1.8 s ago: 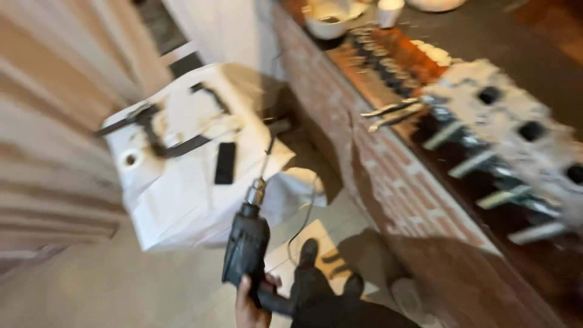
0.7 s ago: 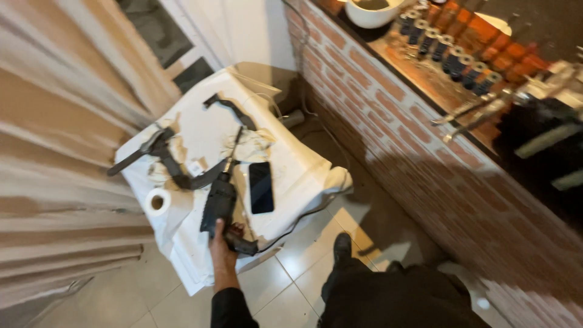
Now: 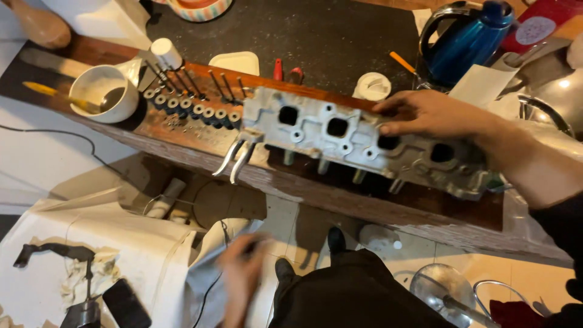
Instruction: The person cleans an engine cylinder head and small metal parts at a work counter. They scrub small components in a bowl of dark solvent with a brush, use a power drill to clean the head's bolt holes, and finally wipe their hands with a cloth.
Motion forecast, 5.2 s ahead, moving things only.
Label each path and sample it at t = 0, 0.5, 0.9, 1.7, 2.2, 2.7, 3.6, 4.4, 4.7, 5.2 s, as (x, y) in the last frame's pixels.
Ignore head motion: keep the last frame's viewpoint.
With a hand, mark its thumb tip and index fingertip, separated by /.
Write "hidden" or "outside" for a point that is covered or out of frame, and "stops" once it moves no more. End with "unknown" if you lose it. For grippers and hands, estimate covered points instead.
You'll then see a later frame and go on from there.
aluminium engine cylinder head: (360, 138) (336, 157) (340, 162) (345, 165) (356, 152) stops
dark metal engine valve: hidden hidden hidden hidden (371, 8) (131, 29) (97, 75) (98, 80) (98, 77) (93, 78)
yellow-handled brush: (62, 97) (62, 97) (62, 97) (62, 97) (62, 97) (56, 94) (36, 91) (67, 92) (43, 89) (56, 92)
left hand: (263, 243)/(257, 238) (357, 182)/(348, 173) (355, 207)/(346, 213) (349, 222)/(342, 224) (268, 198)/(259, 196) (55, 90)/(27, 95) (19, 81)/(34, 88) (55, 84)/(64, 87) (27, 77)/(40, 81) (37, 80)/(46, 85)
right hand: (386, 133)/(378, 115) (391, 112)/(383, 105) (401, 106)/(383, 93) (392, 101)/(375, 108) (377, 16)/(374, 6) (134, 34)/(138, 30) (101, 78)/(101, 74) (101, 83)/(103, 78) (98, 81)/(101, 79) (96, 81)/(97, 78)

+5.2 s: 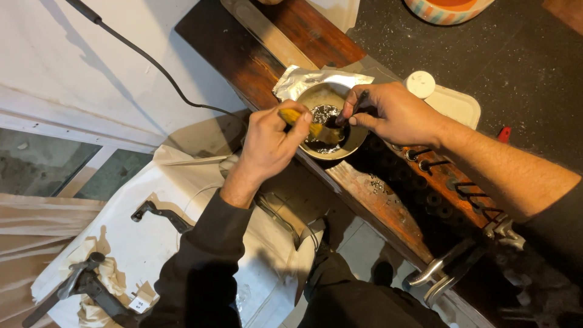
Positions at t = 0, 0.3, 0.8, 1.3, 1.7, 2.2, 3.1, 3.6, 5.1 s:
yellow-handled brush: (305, 125) (307, 118) (301, 117) (304, 115) (307, 113) (305, 112) (300, 114) (307, 120) (295, 125)
left hand: (303, 114)/(307, 120) (313, 117)/(309, 121) (300, 106)/(304, 121) (303, 107)/(305, 113) (306, 106)/(309, 113) (304, 104)/(307, 109) (301, 106)/(304, 115) (304, 110)/(309, 116) (295, 119)/(294, 119)

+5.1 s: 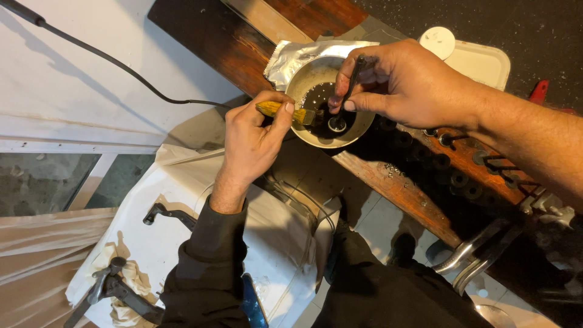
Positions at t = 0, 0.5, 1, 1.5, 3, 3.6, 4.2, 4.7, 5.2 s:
dark metal engine valve: (347, 97) (346, 96) (352, 93) (574, 135) hidden hidden hidden hidden hidden
yellow-handled brush: (291, 113) (291, 112) (292, 112) (293, 115) (290, 91) stops
stained off-white wiping cloth: hidden hidden hidden hidden hidden (168, 300) (199, 273) (176, 311) (169, 300)
left hand: (289, 107)/(289, 106) (289, 107)/(290, 106) (297, 110)/(296, 106) (300, 114)/(296, 109) (273, 103)/(243, 73) (286, 251)/(274, 233) (198, 271)/(197, 262) (173, 303)/(173, 296) (163, 288)/(162, 279)
right hand: (354, 108)/(344, 96) (348, 109)/(342, 95) (351, 109)/(348, 88) outside (329, 114)/(341, 118) (350, 95)/(358, 87) (345, 80)/(335, 61) (340, 95)/(329, 71) (340, 96)/(331, 76)

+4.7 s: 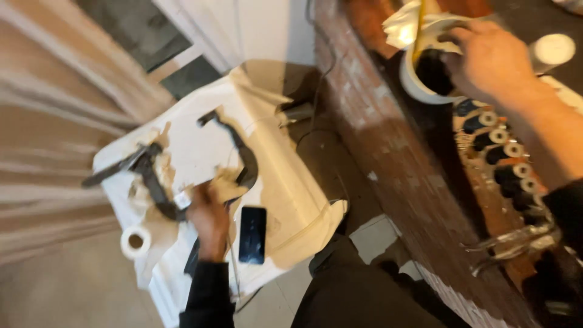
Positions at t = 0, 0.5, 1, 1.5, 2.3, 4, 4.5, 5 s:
stained off-white wiping cloth: (225, 186) (228, 170) (280, 138) outside outside hidden hidden outside
left hand: (214, 186)/(213, 182) (216, 167)/(218, 159) (248, 132)/(247, 120) (543, 170)/(567, 130) outside unknown
right hand: (450, 62)/(449, 39) (454, 59)/(454, 40) (452, 45)/(455, 31) outside/(508, 104) outside unknown

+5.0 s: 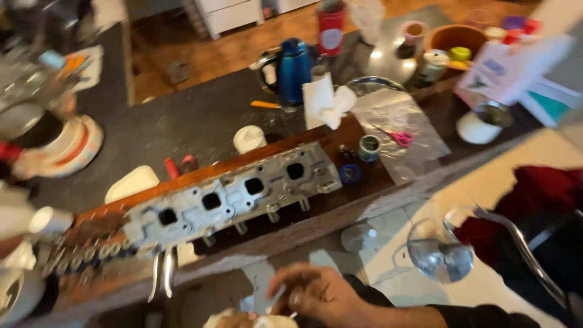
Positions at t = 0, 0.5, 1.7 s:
stained off-white wiping cloth: (255, 321) (330, 326) outside
left hand: (254, 322)/(248, 321) outside/(314, 316) outside
right hand: (292, 313)/(267, 288) (338, 314)/(322, 311) outside

